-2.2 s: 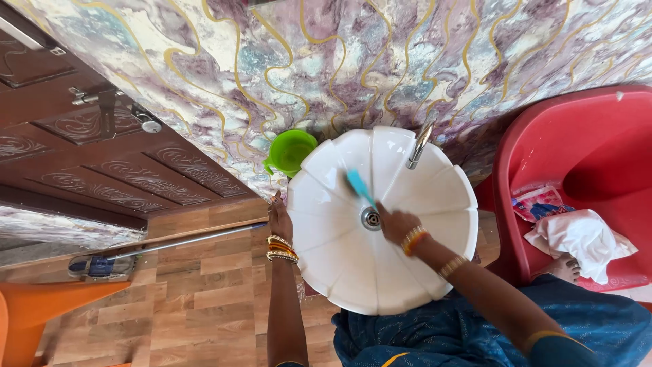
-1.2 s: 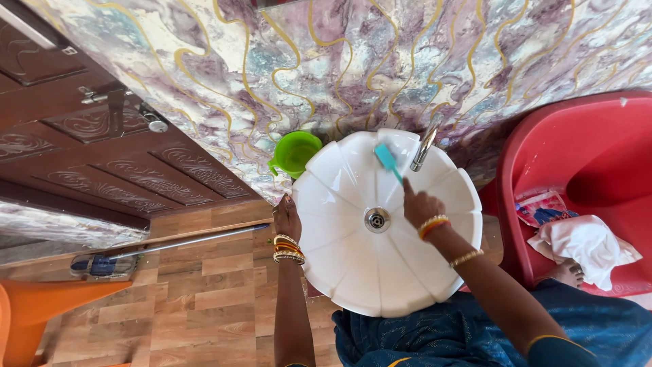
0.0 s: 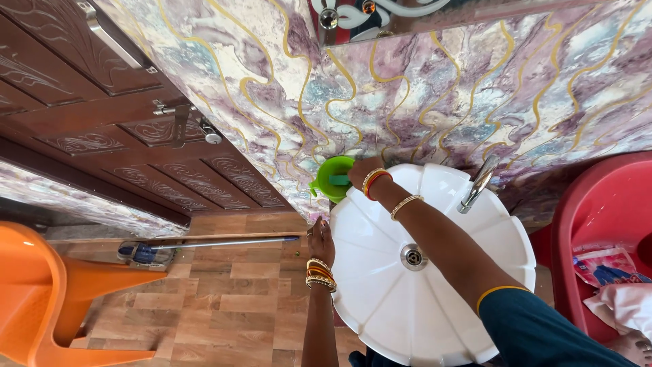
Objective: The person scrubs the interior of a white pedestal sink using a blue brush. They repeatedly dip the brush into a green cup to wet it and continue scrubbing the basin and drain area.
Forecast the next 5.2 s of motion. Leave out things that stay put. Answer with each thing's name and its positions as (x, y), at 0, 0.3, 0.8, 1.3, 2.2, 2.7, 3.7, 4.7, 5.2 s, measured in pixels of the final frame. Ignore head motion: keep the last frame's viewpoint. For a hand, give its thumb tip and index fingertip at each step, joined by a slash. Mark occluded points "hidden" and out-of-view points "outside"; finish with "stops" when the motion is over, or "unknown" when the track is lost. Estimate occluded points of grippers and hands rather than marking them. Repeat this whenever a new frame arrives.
turquoise scrub brush: (346, 180) (343, 180) (349, 180) (382, 193) (443, 227) (417, 255) (470, 318) (385, 288) (419, 258)
left hand: (324, 223)/(319, 216) (336, 224)/(326, 207) (337, 224)/(328, 208) (336, 213)/(330, 207) (348, 199)/(341, 184) stops
right hand: (360, 178)/(363, 181) (356, 175)/(359, 178) (361, 174)/(362, 175) (403, 212)/(400, 199) (456, 262)/(452, 240) (434, 280)/(431, 261) (495, 359)/(477, 321) (398, 323)/(395, 298) (428, 290)/(428, 269)

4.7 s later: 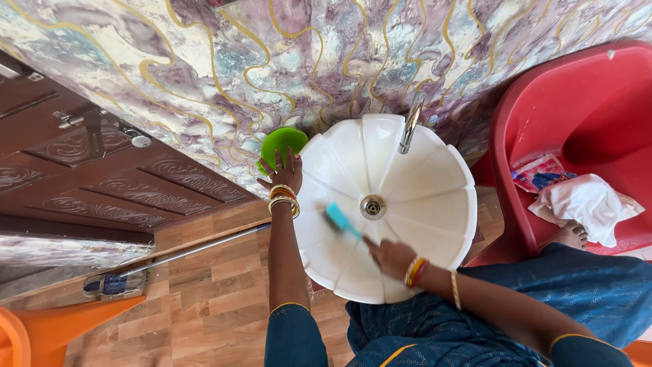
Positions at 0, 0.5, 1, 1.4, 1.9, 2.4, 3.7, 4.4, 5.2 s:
turquoise scrub brush: (352, 231) (379, 197) (373, 167) (399, 161) (402, 196) (382, 214) (333, 229) (335, 226) (330, 235)
right hand: (370, 258)/(364, 238) (393, 223)/(389, 205) (391, 203)/(385, 182) (417, 198)/(410, 176) (415, 224)/(411, 204) (395, 234)/(390, 212) (338, 245)/(338, 220) (344, 247)/(344, 222) (342, 257)/(339, 233)

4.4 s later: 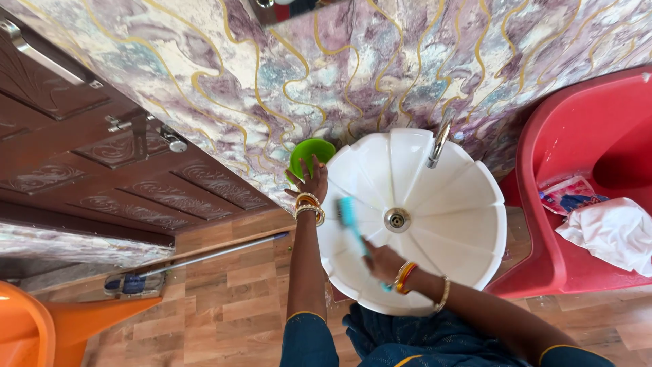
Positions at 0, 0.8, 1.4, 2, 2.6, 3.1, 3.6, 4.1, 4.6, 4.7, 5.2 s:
turquoise scrub brush: (358, 238) (351, 246) (407, 254) (407, 249) (376, 279) (382, 280) (435, 268) (424, 268) (422, 224) (433, 223) (423, 225)
left hand: (325, 168)/(315, 156) (323, 166)/(312, 157) (325, 166)/(312, 157) (326, 165)/(312, 157) (327, 165)/(312, 156) (328, 164)/(312, 156) (327, 165)/(311, 156) (326, 169)/(310, 155) (329, 184)/(316, 169) stops
right hand: (366, 259)/(366, 233) (363, 269)/(361, 245) (424, 278)/(417, 257) (422, 278)/(412, 256) (397, 304)/(390, 279) (409, 303)/(402, 285) (451, 286)/(445, 268) (461, 291)/(435, 264) (446, 240)/(439, 231) (456, 236)/(446, 227) (451, 238)/(442, 230)

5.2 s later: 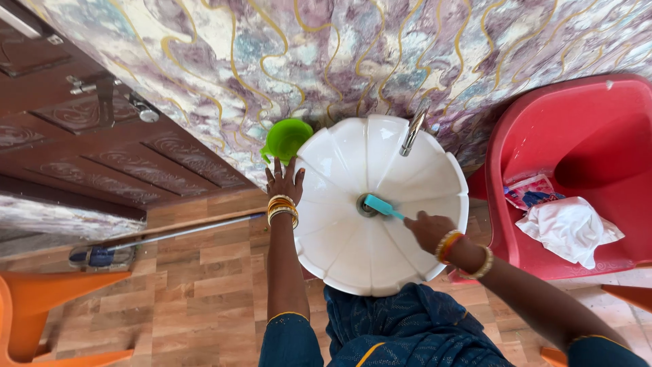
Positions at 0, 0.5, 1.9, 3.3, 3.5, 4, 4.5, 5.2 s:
turquoise scrub brush: (395, 214) (405, 210) (371, 157) (349, 169) (366, 197) (368, 202) (360, 210) (324, 222)
left hand: (304, 170)/(294, 156) (302, 170)/(292, 156) (302, 171)/(291, 158) (299, 170)/(287, 156) (298, 168)/(289, 156) (296, 167)/(289, 156) (293, 167)/(283, 156) (289, 167)/(281, 158)
right hand: (420, 228)/(413, 220) (421, 230)/(411, 213) (379, 191)/(380, 172) (358, 192)/(356, 173) (373, 217)/(366, 195) (377, 221)/(369, 199) (368, 235)/(359, 210) (335, 242)/(331, 224)

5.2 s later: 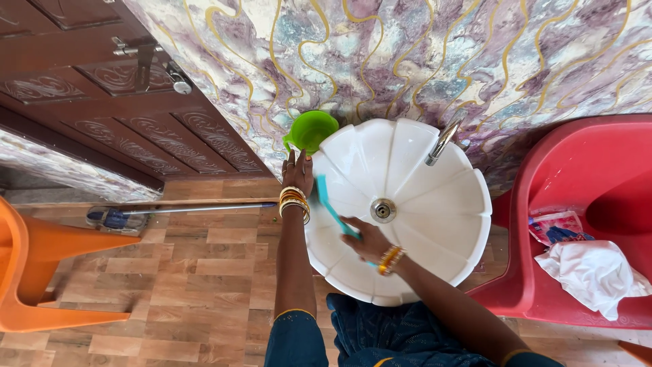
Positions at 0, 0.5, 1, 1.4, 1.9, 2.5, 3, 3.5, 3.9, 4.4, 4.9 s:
turquoise scrub brush: (336, 217) (340, 223) (357, 254) (355, 265) (387, 273) (398, 235) (405, 224) (415, 225) (434, 223) (416, 217) (415, 210)
right hand: (344, 238)/(343, 220) (348, 243)/(345, 224) (378, 280)/(372, 260) (384, 297)/(371, 270) (414, 293)/(405, 272) (408, 258)/(412, 248) (422, 241)/(421, 224) (438, 243)/(434, 233) (455, 245)/(443, 224) (435, 241)/(428, 223) (428, 230)/(423, 213)

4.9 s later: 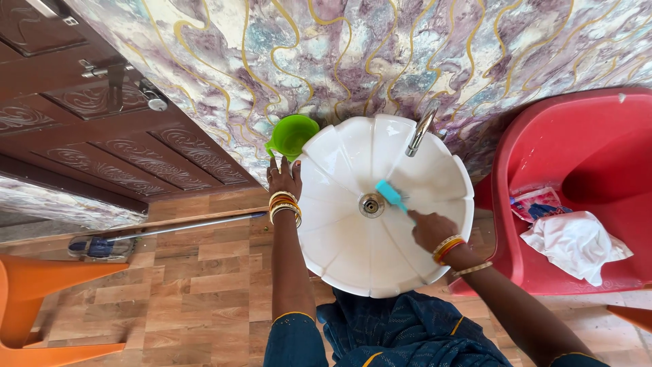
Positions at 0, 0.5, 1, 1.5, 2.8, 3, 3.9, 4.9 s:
turquoise scrub brush: (401, 206) (388, 189) (378, 162) (371, 157) (342, 213) (342, 205) (343, 223) (360, 236)
left hand: (297, 163)/(283, 156) (298, 163)/(283, 157) (298, 164)/(283, 158) (297, 164)/(282, 158) (287, 164)/(275, 159) stops
right hand: (416, 224)/(409, 208) (398, 207)/(395, 192) (385, 193)/(385, 175) (377, 186)/(380, 166) (349, 230)/(344, 210) (351, 225)/(345, 205) (351, 237)/(347, 221) (367, 258)/(365, 242)

